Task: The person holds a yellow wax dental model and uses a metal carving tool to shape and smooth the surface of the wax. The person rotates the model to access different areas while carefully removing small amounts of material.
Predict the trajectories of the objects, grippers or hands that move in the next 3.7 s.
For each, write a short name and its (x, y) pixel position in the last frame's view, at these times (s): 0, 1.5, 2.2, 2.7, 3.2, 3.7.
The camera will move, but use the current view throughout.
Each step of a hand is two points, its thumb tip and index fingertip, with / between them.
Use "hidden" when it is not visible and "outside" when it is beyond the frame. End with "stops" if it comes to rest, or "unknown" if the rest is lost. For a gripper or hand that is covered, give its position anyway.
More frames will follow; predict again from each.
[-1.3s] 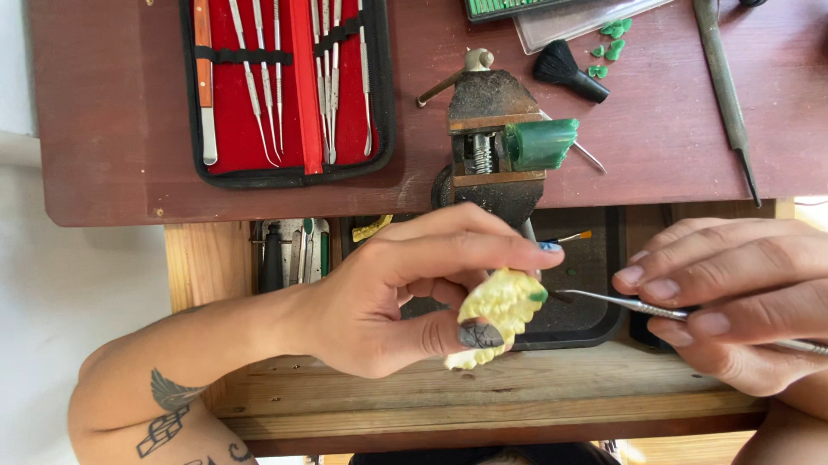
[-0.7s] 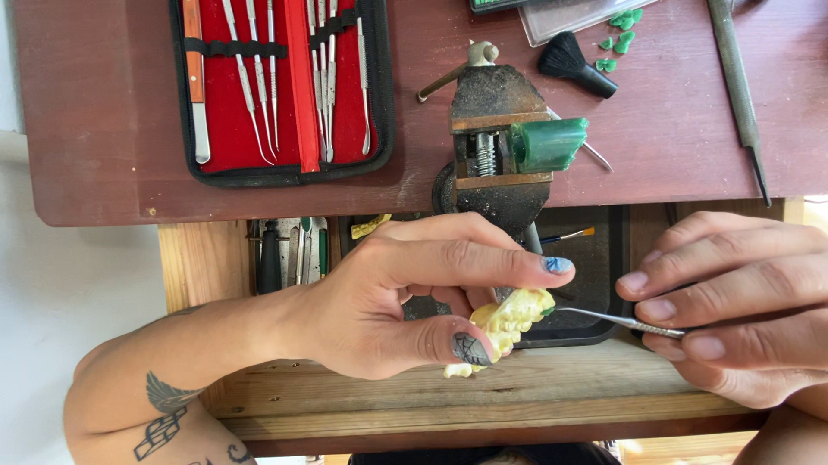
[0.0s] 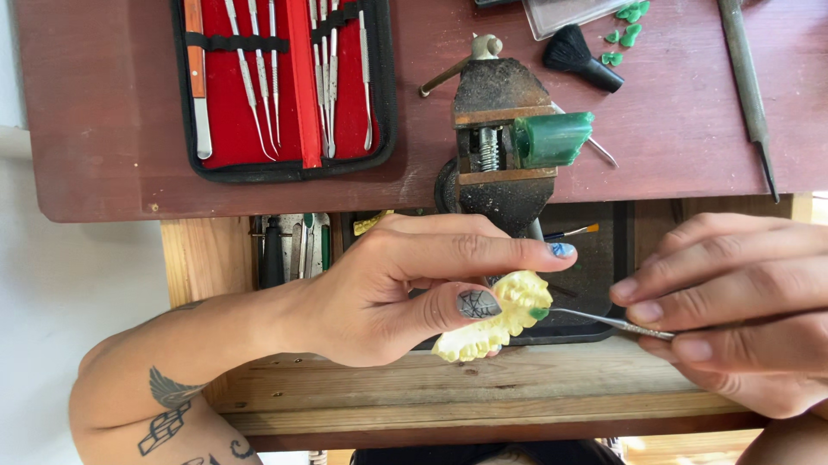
yellow dental model: (502, 320) (554, 390) (554, 394) (540, 402) (559, 401) (560, 403)
metal carving tool: (701, 344) (738, 386) (736, 380) (712, 406) (711, 423) (719, 417)
left hand: (481, 293)/(554, 253) (526, 445)/(587, 401) (519, 442)/(577, 416) (530, 414)/(574, 432) (536, 428)/(569, 442) (536, 429)/(576, 445)
right hand: (659, 343)/(668, 353) (588, 378)/(712, 395) (590, 385)/(702, 393) (595, 421)/(698, 416) (641, 439)/(647, 420) (621, 426)/(672, 417)

